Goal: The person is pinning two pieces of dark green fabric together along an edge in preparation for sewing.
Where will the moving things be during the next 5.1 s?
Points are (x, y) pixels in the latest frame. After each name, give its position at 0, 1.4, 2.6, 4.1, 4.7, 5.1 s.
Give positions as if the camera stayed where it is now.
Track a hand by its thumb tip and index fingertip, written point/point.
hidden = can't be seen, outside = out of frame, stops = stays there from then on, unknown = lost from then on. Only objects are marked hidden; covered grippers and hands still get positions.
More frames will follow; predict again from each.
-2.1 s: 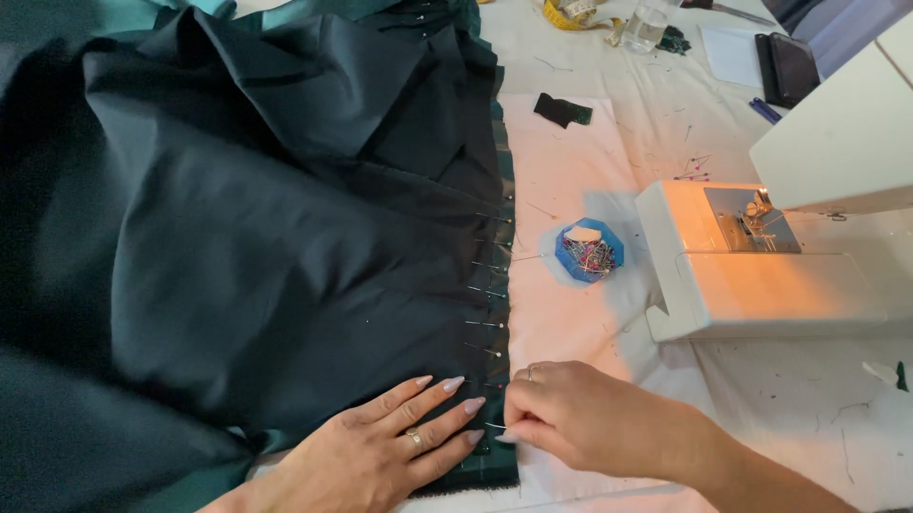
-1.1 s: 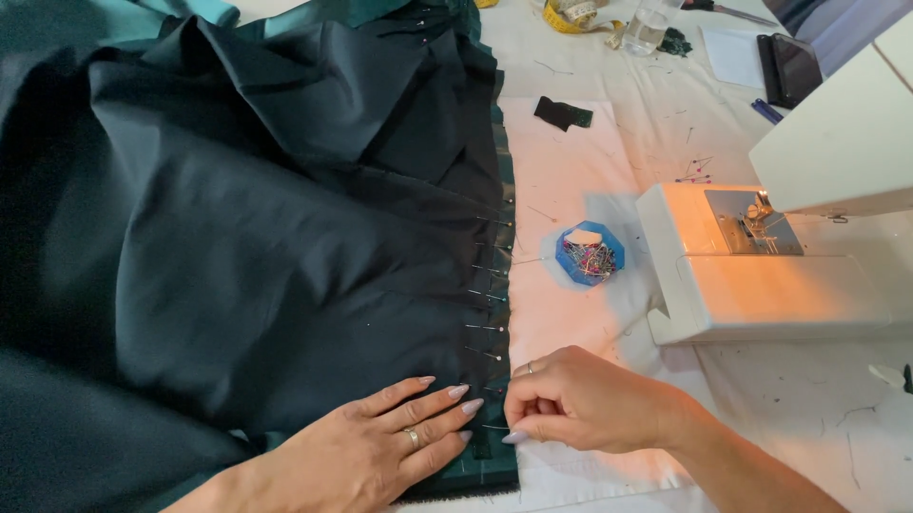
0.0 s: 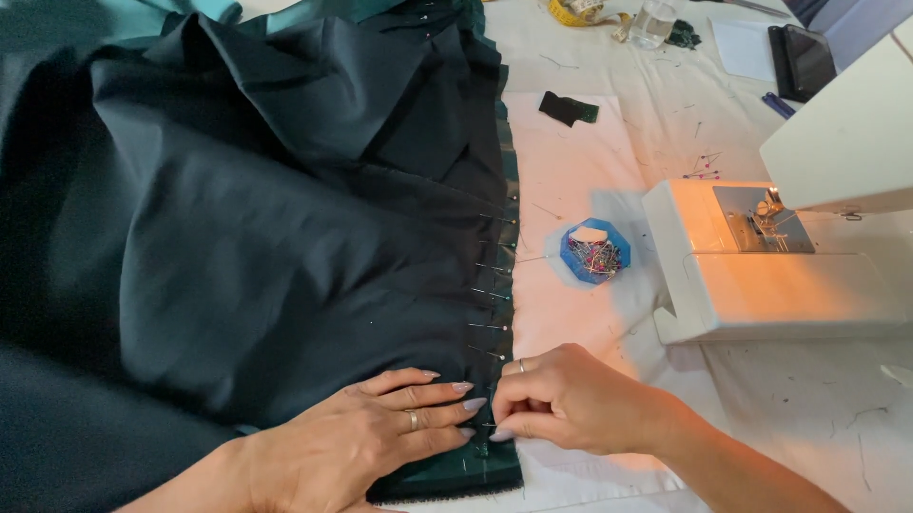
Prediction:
dark green fabric garment: (261, 252) (251, 223) (189, 281) (228, 261) (230, 257) (221, 263)
straight sewing pin: (489, 426) hidden hidden (491, 438) (497, 416) (494, 400)
left hand: (421, 512)/(474, 445) (400, 465)/(433, 433) (299, 432)/(341, 378) (477, 462)/(483, 445) (470, 459)/(486, 436) (471, 414)/(481, 414)
right hand: (495, 432)/(506, 431) (503, 477)/(503, 441) (501, 411)/(473, 392) (503, 443)/(514, 445) (510, 405)/(520, 423) (522, 392)/(521, 410)

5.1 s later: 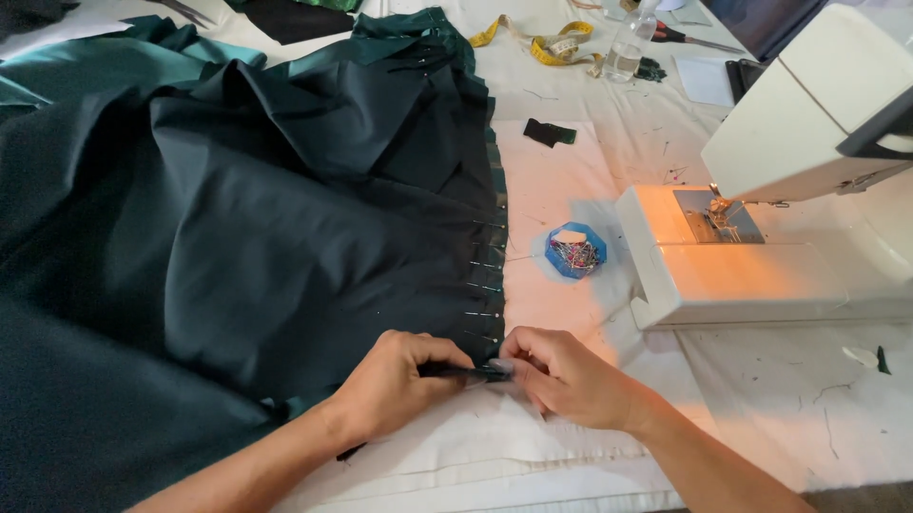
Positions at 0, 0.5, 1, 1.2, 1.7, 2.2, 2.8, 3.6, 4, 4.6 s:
dark green fabric garment: (257, 249) (256, 248) (255, 251) (253, 249) (252, 245) (254, 244) (257, 240) (249, 235) (248, 224) (251, 215)
left hand: (467, 379)/(476, 379) (468, 376)/(478, 379) (466, 374)/(474, 379) (466, 376)/(473, 378) (463, 371)/(472, 369) (463, 369)/(474, 364) (469, 371)/(476, 365) (423, 240)/(418, 246) (422, 269)/(408, 268) (410, 254)/(399, 260)
right hand: (512, 363)/(512, 378) (512, 359)/(515, 377) (510, 356)/(514, 373) (508, 358)/(515, 375) (513, 378)/(520, 389) (496, 384)/(502, 390) (503, 362)/(509, 369) (533, 340)/(527, 336) (457, 283)/(456, 247) (435, 244)/(427, 225)

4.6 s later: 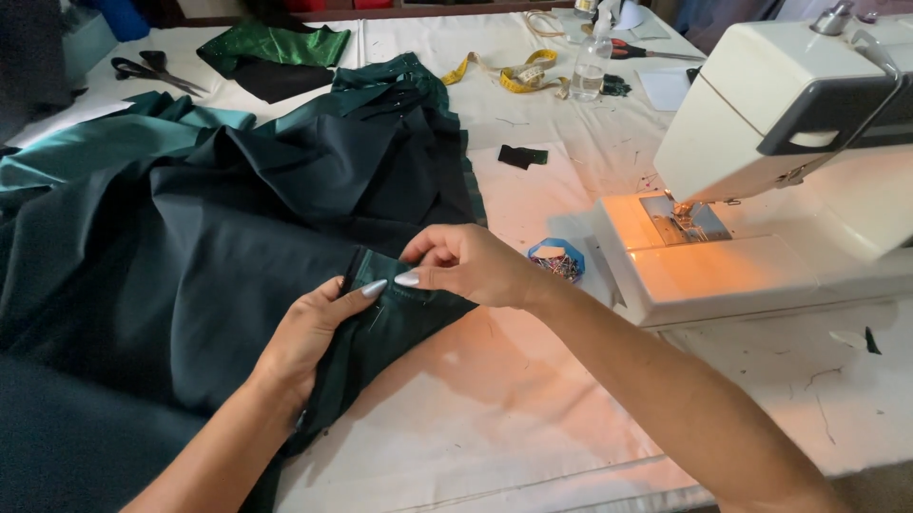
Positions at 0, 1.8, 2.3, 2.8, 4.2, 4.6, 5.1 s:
dark green fabric garment: (240, 265) (256, 300) (269, 311) (266, 308) (312, 266) stops
left hand: (389, 286)/(380, 292) (293, 496)/(313, 444) outside/(422, 488) (443, 423)/(442, 386) (456, 316)/(441, 268) (473, 325)/(471, 295) (473, 342)/(453, 297)
right hand: (411, 274)/(404, 256) outside unknown

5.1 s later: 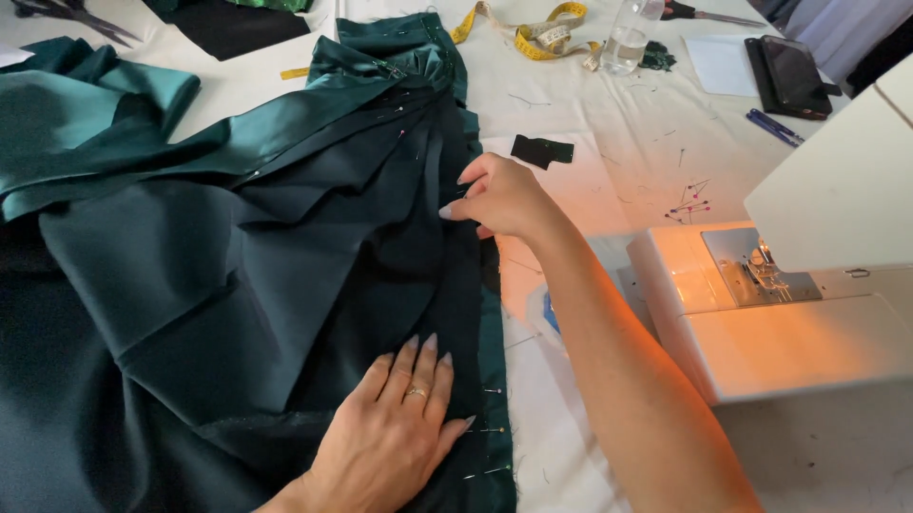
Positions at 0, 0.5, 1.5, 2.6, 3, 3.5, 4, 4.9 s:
dark green fabric garment: (253, 306) (254, 309) (249, 315) (222, 338) (209, 368) stops
straight sewing pin: (522, 339) (522, 339) (522, 339) (522, 339) (530, 357) (541, 381) (528, 379) (656, 257)
left hand: (472, 428)/(448, 362) (472, 423)/(446, 364) (457, 429)/(473, 409) (471, 432)/(474, 406) (504, 393)/(506, 358) (527, 392)/(527, 394) (511, 398)/(527, 390) (516, 211)/(519, 211)
right hand: (444, 211)/(461, 186) (432, 213)/(420, 189) (464, 231)/(437, 216) (543, 344)/(539, 327) (552, 365)/(558, 364) (557, 399)/(545, 390) (551, 382)/(543, 368) (685, 270)/(686, 264)

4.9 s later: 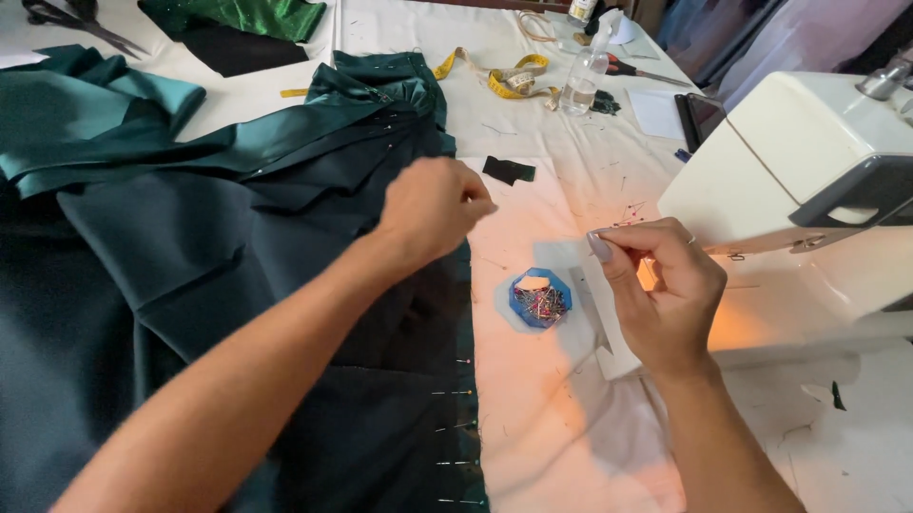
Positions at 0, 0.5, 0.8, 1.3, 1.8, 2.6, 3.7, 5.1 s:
straight sewing pin: (588, 235) (531, 262) (491, 311) (472, 333) (457, 346) (452, 359) (458, 367) (466, 373)
right hand: (605, 236)/(605, 233) (548, 260)/(545, 259) (505, 305)/(500, 303) (485, 330)/(483, 334) (470, 343)/(472, 345) (466, 352)/(472, 356) (473, 362)/(478, 368) (481, 380)/(487, 380)

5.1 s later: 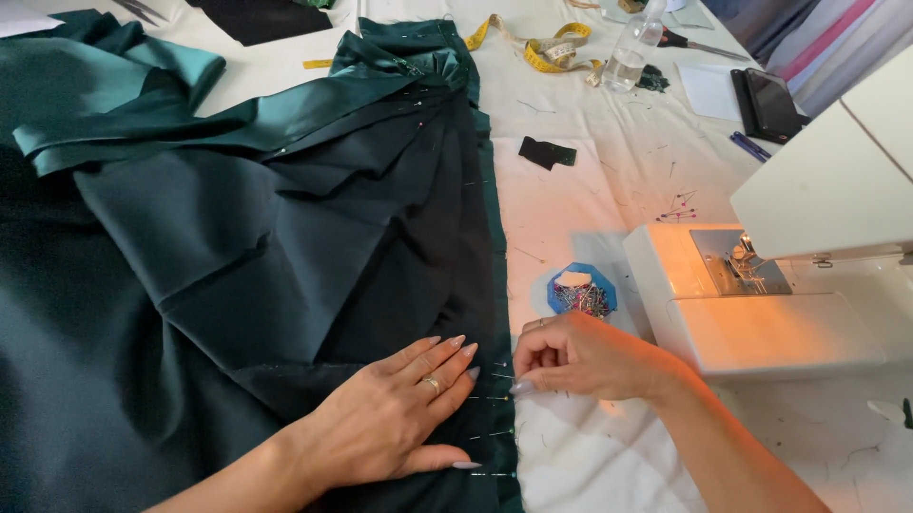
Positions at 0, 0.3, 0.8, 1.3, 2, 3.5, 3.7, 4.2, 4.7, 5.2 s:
straight sewing pin: (528, 255) (528, 255) (528, 255) (528, 255) (528, 255) hidden hidden (540, 285) (526, 299) (509, 318)
left hand: (469, 466)/(473, 377) (471, 466)/(472, 379) (471, 463)/(469, 380) (481, 465)/(470, 378) (477, 340)/(484, 294) (477, 373)/(474, 332) (476, 377)/(474, 332) (476, 374)/(465, 328) (477, 376)/(467, 325) (488, 399)/(482, 337)
right hand: (520, 387)/(526, 388) (512, 390)/(520, 390) (496, 391)/(511, 390) (513, 383)/(522, 379) (447, 435)/(474, 319) (532, 261)/(549, 250) (530, 266)/(546, 269) (574, 287)/(576, 308) (552, 296)/(532, 306) (532, 311)/(534, 329)

